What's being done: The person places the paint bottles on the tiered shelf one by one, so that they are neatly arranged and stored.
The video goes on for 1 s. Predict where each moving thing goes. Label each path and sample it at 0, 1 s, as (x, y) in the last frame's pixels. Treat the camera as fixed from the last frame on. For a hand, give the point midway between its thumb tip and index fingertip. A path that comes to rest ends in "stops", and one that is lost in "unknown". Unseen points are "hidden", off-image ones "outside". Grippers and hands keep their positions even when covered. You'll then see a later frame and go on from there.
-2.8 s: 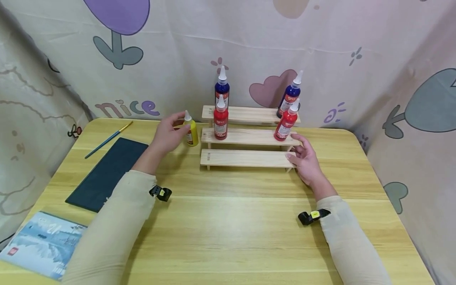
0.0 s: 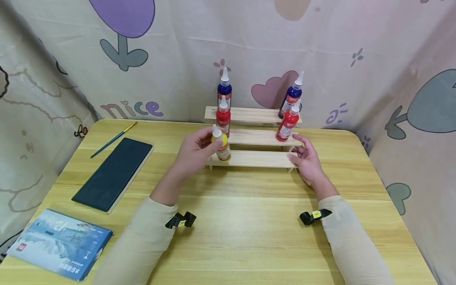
yellow paint bottle: (222, 146) (257, 147)
left hand: (219, 135) (259, 137)

